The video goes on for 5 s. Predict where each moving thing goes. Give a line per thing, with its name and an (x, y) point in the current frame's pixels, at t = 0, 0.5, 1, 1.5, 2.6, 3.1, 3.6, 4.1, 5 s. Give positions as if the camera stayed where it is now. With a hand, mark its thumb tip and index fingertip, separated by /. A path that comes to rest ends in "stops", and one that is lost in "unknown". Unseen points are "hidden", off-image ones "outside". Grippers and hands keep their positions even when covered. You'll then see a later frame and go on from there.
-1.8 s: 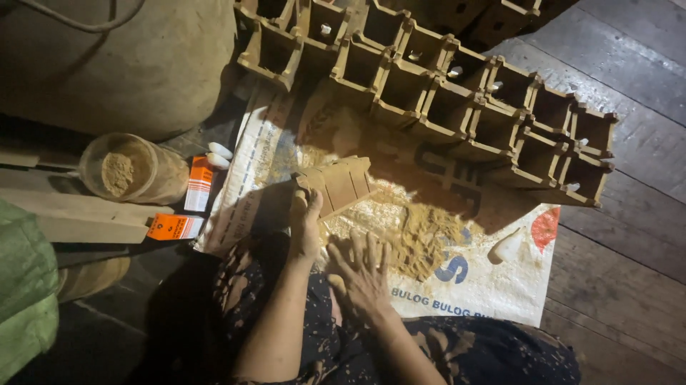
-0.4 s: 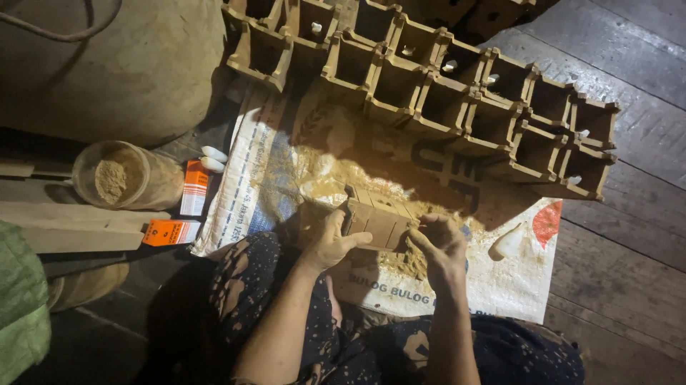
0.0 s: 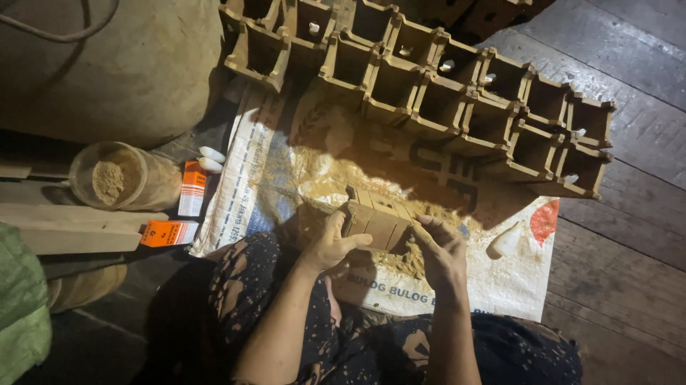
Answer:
left hand: (358, 241)/(352, 233) (366, 243)/(358, 232) (364, 243)/(354, 236) (364, 240)/(353, 233) (372, 243)/(363, 232) (372, 243)/(363, 233) (365, 242)/(356, 234) (373, 245)/(363, 236) (372, 242)/(358, 235)
right hand: (411, 228)/(416, 218) (406, 234)/(416, 221) (405, 233)/(419, 217) (411, 224)/(420, 211) (403, 229)/(411, 228) (402, 225)/(412, 215) (416, 237)/(419, 235) (399, 227)/(404, 222) (415, 234)/(418, 231)

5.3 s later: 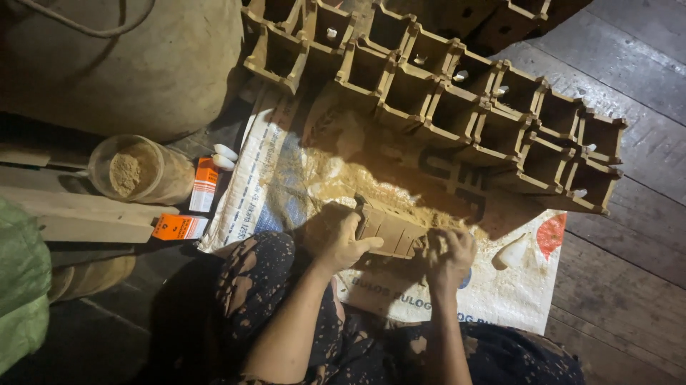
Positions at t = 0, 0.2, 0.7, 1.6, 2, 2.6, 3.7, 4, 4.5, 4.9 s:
right hand: (432, 234)/(432, 236) (432, 229)/(435, 227) (399, 220)/(404, 221) (425, 248)/(428, 244) (429, 225)/(432, 230) (382, 246)/(389, 228) (390, 245)/(393, 233) stops

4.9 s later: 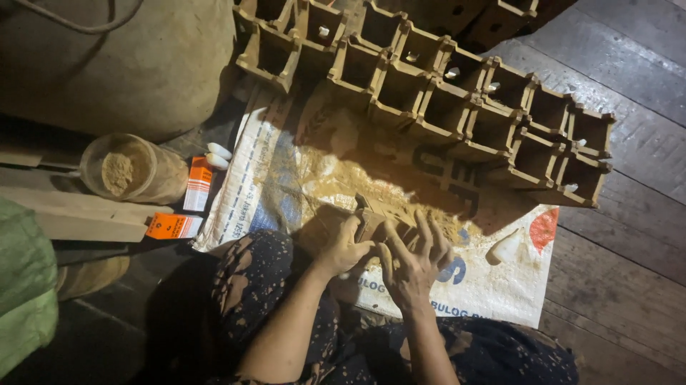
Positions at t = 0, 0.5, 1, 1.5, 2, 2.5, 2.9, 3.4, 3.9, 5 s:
small white glue bottle: (504, 248) (504, 248) (504, 248) (504, 248) (487, 249) (408, 250) (392, 246) (381, 243) (380, 242) (386, 241)
left hand: (374, 249)/(368, 240) (378, 246)/(369, 239) (385, 252)/(374, 243) (380, 248)/(366, 244) (382, 245)/(369, 241) (378, 246)/(380, 223) (386, 240)/(381, 230) (377, 247)/(376, 235) (377, 245)/(371, 227) (381, 243)/(382, 232)
right hand: (382, 241)/(386, 227) (398, 241)/(396, 228) (414, 220)/(421, 217) (514, 247)/(533, 253) (481, 244)/(484, 249) (400, 255)/(413, 244) (387, 249)/(399, 239) (381, 246)/(390, 236) (382, 246)/(388, 236) (388, 247)/(394, 237)

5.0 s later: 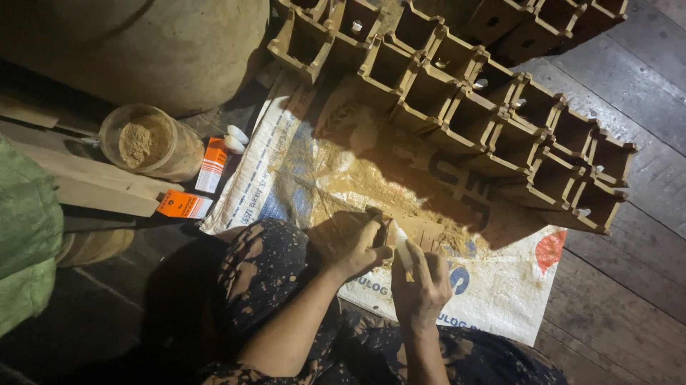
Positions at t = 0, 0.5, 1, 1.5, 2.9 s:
small white glue bottle: (401, 245) (413, 249) (421, 252) (429, 255) (469, 263)
right hand: (400, 251)/(408, 242) (408, 253)/(419, 243) (418, 252)/(426, 246) (427, 252)/(436, 247) (465, 264)/(480, 261)

